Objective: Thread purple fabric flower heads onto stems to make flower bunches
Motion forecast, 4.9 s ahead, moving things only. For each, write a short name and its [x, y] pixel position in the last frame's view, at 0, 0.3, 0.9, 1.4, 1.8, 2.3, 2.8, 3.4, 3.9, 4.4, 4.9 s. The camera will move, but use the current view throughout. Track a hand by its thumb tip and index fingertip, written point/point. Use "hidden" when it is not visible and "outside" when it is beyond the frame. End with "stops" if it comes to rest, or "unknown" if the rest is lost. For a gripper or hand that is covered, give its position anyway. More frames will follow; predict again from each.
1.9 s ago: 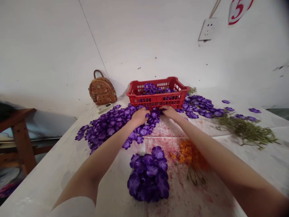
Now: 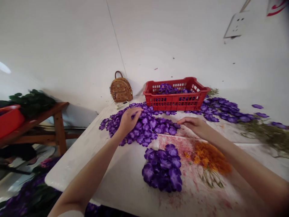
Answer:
left hand: [139, 113]/[142, 111] [131, 113]/[133, 112] [156, 132]/[158, 124] [146, 117]/[148, 114] [156, 121]/[158, 114] [139, 117]/[141, 116] [135, 116]/[135, 118] [133, 116]/[133, 119] stops
right hand: [183, 123]/[178, 125] [190, 127]/[185, 130] [187, 133]/[183, 134] [190, 134]/[186, 137] [196, 133]/[192, 134] [171, 126]/[163, 129] [160, 115]/[154, 115] [149, 117]/[147, 116] [146, 117]/[144, 116] stops

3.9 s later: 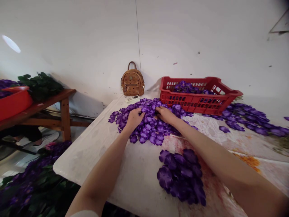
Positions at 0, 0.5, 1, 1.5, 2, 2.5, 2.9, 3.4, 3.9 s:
left hand: [143, 113]/[144, 115] [144, 113]/[143, 116] [144, 113]/[144, 116] [144, 113]/[144, 115] [144, 114]/[144, 116] [145, 114]/[144, 115] [145, 114]/[144, 115] [145, 113]/[145, 115] [155, 113]/[157, 109]
right hand: [158, 115]/[156, 113] [162, 112]/[158, 113] [160, 114]/[156, 114] [156, 115]/[156, 112] [167, 107]/[165, 108] [172, 109]/[171, 111] [155, 117]/[157, 117] [165, 108]/[170, 112] [231, 156]/[238, 162]

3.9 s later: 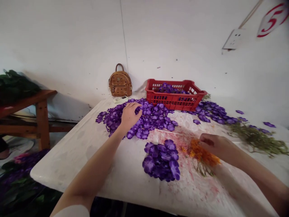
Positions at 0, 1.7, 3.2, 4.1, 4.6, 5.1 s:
red plastic crate: [175, 96] [175, 93] [175, 89] stops
smaller spread of purple fabric petals: [211, 112] [209, 112] [184, 120] [185, 124] [182, 124] [176, 124]
left hand: [141, 111]/[143, 107] [182, 105]/[188, 94] [179, 91]/[175, 84] stops
right hand: [199, 141]/[204, 145] [208, 107]/[210, 105] [180, 102]/[180, 99] [219, 111]/[219, 110] [191, 117]/[190, 117] [190, 102]/[192, 100]

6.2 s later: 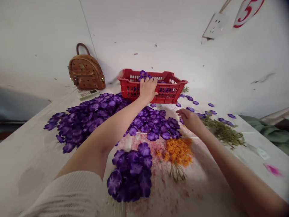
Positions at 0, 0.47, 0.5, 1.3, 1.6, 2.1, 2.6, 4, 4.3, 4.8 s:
large pile of purple fabric petals: [90, 118] [90, 118] [90, 118] [90, 118] [101, 131] [101, 125] [100, 123] [101, 123] [98, 120] [97, 121]
smaller spread of purple fabric petals: [157, 124] [158, 124] [158, 125] [158, 127] [159, 128] [161, 124] [157, 122] [157, 119] [151, 119] [155, 121]
small green plastic stem: hidden hidden hidden [169, 124] [194, 124] hidden hidden [195, 143] stops
left hand: [158, 92]/[156, 84] [154, 106]/[156, 103] [154, 110]/[155, 107] [124, 135]/[127, 136] [157, 151]/[161, 139] [157, 132]/[158, 133] [162, 137]/[161, 128] [167, 129]/[167, 129] [142, 110]/[142, 110] [162, 126]/[166, 119]
right hand: [180, 115]/[174, 114] [173, 122]/[165, 118] [174, 121]/[167, 117] [175, 122]/[173, 123] [197, 123]/[195, 127] [183, 132]/[180, 129] [166, 120]/[161, 117] [189, 123]/[190, 121] [175, 119]/[174, 118] [187, 125]/[189, 123]

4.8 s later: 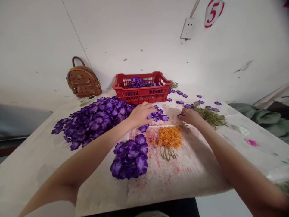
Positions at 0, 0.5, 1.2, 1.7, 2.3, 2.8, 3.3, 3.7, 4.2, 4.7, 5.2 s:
large pile of purple fabric petals: [97, 119] [97, 119] [100, 119] [102, 120] [98, 120] [99, 120] [113, 118] [111, 119] [112, 118] [112, 118] [116, 117]
smaller spread of purple fabric petals: [149, 115] [146, 114] [141, 116] hidden hidden hidden hidden hidden hidden hidden hidden
left hand: [154, 118]/[157, 112] [143, 110]/[144, 111] [135, 121]/[135, 121] [135, 122]/[135, 124] [123, 121]/[125, 120] [114, 128]/[117, 128] [87, 149]/[92, 147] [85, 125]/[89, 119] [90, 109]/[91, 113] [105, 132]/[105, 122] [100, 108]/[101, 106]
right hand: [178, 116]/[181, 115] [158, 111]/[159, 111] [155, 113]/[150, 111] [151, 116]/[146, 115] [158, 108]/[159, 105] [189, 108]/[189, 108] unknown

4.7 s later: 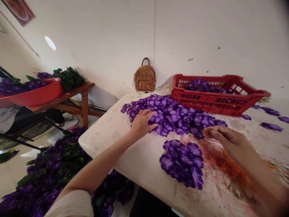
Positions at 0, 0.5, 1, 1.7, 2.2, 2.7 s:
left hand: [159, 126]/[160, 117] [157, 103]/[158, 102] [133, 119]/[128, 116] [154, 114]/[157, 107] [129, 107]/[123, 107] [148, 105]/[150, 103]
right hand: [209, 131]/[205, 132] [207, 132]/[203, 133] [207, 136]/[203, 136] stops

